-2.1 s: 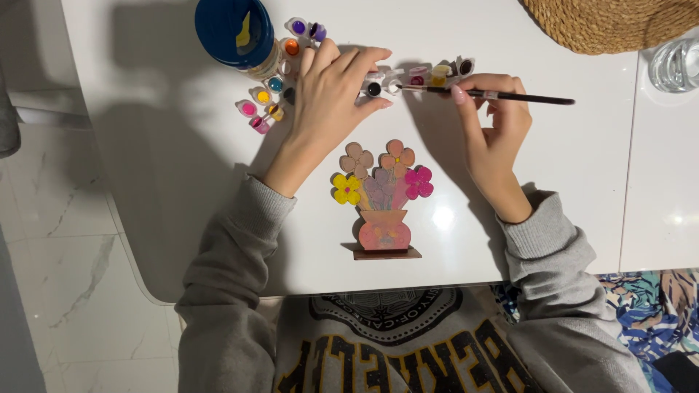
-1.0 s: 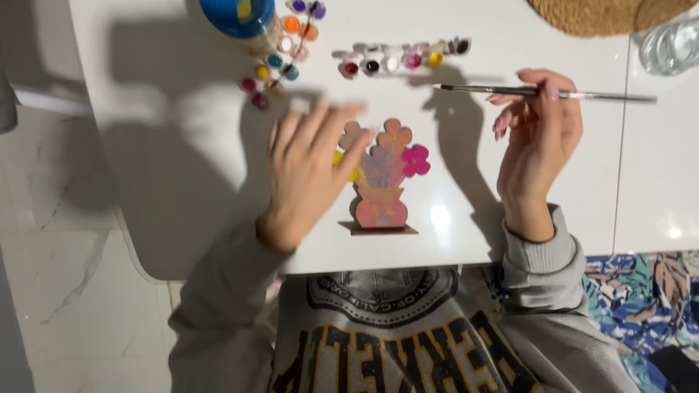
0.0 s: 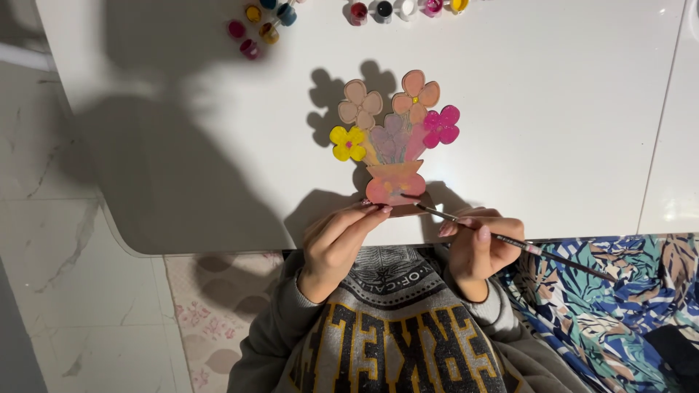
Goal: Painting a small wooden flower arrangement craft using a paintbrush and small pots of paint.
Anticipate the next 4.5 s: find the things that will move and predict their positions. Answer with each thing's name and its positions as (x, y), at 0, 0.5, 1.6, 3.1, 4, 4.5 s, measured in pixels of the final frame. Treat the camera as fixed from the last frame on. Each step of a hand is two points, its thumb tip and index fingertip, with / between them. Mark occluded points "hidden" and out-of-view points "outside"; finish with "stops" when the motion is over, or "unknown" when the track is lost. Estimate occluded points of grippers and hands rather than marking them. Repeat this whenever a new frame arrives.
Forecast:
right hand: (484, 223)/(470, 225) (459, 222)/(450, 222) (452, 222)/(445, 220) (459, 218)/(451, 217) stops

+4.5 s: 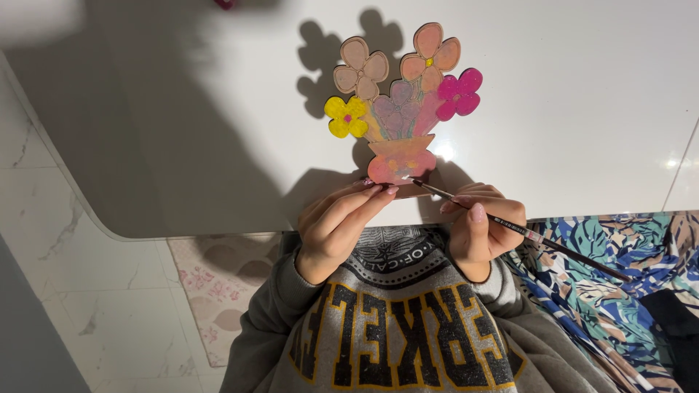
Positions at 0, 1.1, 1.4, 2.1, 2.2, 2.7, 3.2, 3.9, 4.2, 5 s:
right hand: (475, 205)/(464, 204) (475, 203)/(464, 203) (492, 209)/(477, 207) (513, 203)/(513, 204) (513, 204)/(511, 204) (476, 200)/(481, 204) (466, 202)/(470, 206) stops

